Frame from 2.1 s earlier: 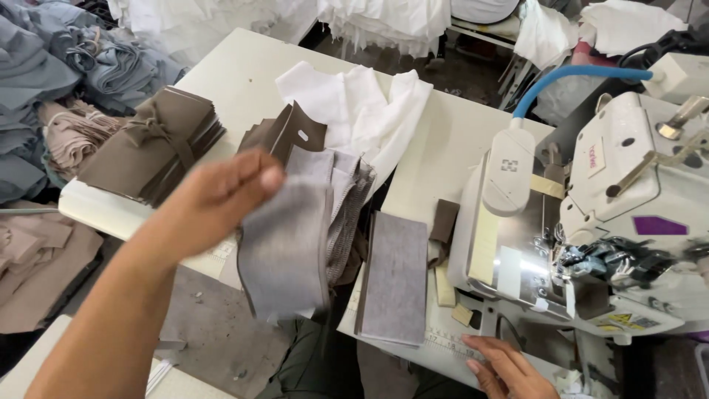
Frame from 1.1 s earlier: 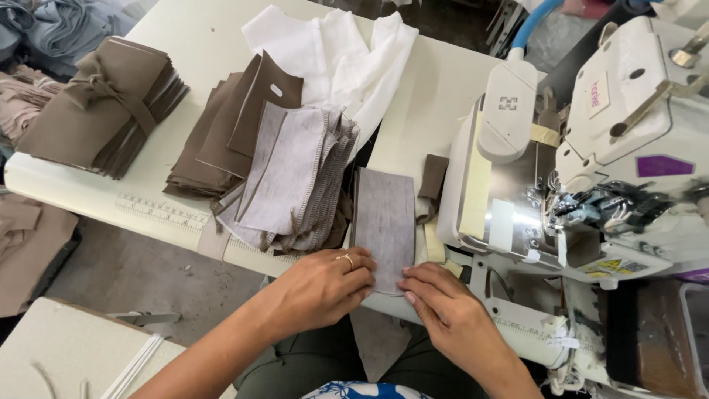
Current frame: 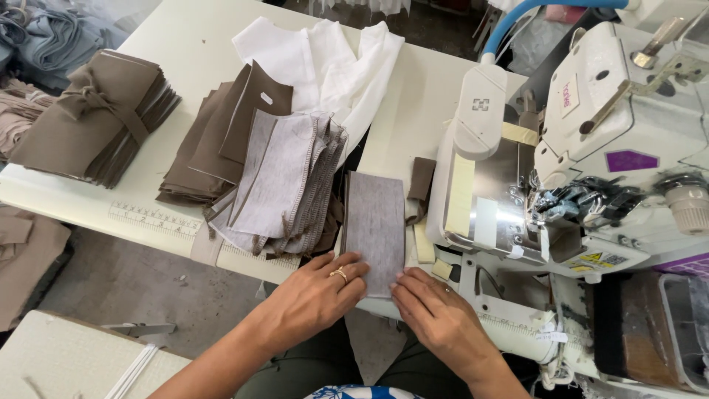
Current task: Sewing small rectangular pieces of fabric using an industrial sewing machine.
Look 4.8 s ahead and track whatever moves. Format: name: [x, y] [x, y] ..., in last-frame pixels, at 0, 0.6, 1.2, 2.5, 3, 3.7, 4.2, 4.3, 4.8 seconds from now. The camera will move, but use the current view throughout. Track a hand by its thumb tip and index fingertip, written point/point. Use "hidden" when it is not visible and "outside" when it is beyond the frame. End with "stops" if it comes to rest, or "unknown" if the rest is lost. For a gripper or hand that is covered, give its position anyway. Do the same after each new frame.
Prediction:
brown fabric rectangle with grey backing: [376, 235] [396, 257] [514, 336] [490, 307] [487, 308] [490, 309] [489, 306] stops
left hand: [362, 293]/[357, 289] [374, 275]/[376, 237] [481, 306]/[501, 298] [534, 285]/[534, 243] [524, 288]/[533, 244] [532, 283]/[535, 240] [523, 284]/[535, 245] stops
right hand: [396, 302]/[394, 287] [444, 301]/[440, 286] [484, 338]/[501, 297] [520, 313]/[513, 290] [503, 323]/[516, 294] [507, 318]/[518, 291] [498, 329]/[507, 302] [498, 331]/[506, 303] [493, 333]/[503, 305]

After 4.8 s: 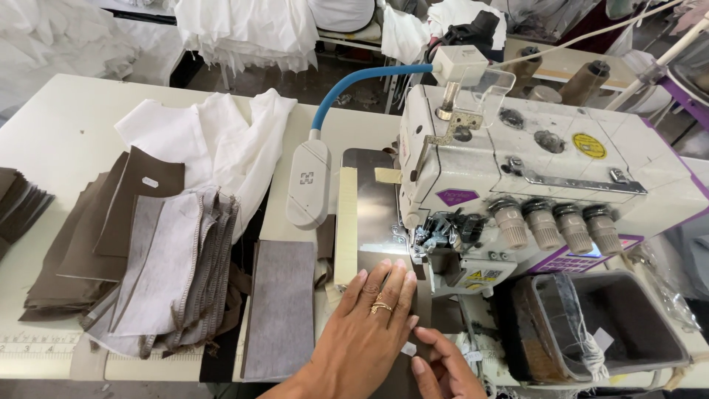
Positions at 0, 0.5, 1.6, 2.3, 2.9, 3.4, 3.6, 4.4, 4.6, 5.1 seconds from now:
brown fabric rectangle with grey backing: [397, 335] [399, 333] [399, 316] [397, 312] [394, 294] [392, 276] [392, 274] [393, 272] [392, 268] [385, 240]
left hand: [413, 316]/[414, 275] [413, 316]/[415, 277] [403, 311]/[411, 271] [384, 330]/[406, 288] [402, 301]/[403, 266] [402, 277]/[402, 246] [405, 314]/[406, 277] [392, 322]/[394, 286] [391, 315]/[393, 282] [389, 284]/[389, 253]
right hand: [416, 362]/[421, 331] [418, 361]/[421, 332] [418, 345]/[419, 320] [411, 364]/[413, 338] [412, 340]/[413, 318] [419, 321]/[417, 298] [422, 321]/[419, 298] [419, 332]/[416, 311] [422, 328]/[417, 307] [423, 302]/[420, 280]

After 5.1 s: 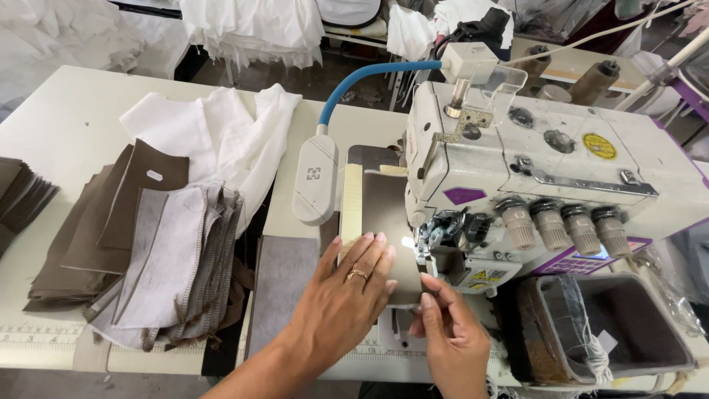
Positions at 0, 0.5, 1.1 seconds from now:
left hand: [393, 282]/[394, 251] [394, 328]/[399, 292] [389, 312]/[394, 280]
right hand: [426, 300]/[423, 279] [424, 325]/[430, 294] [424, 315]/[429, 287]

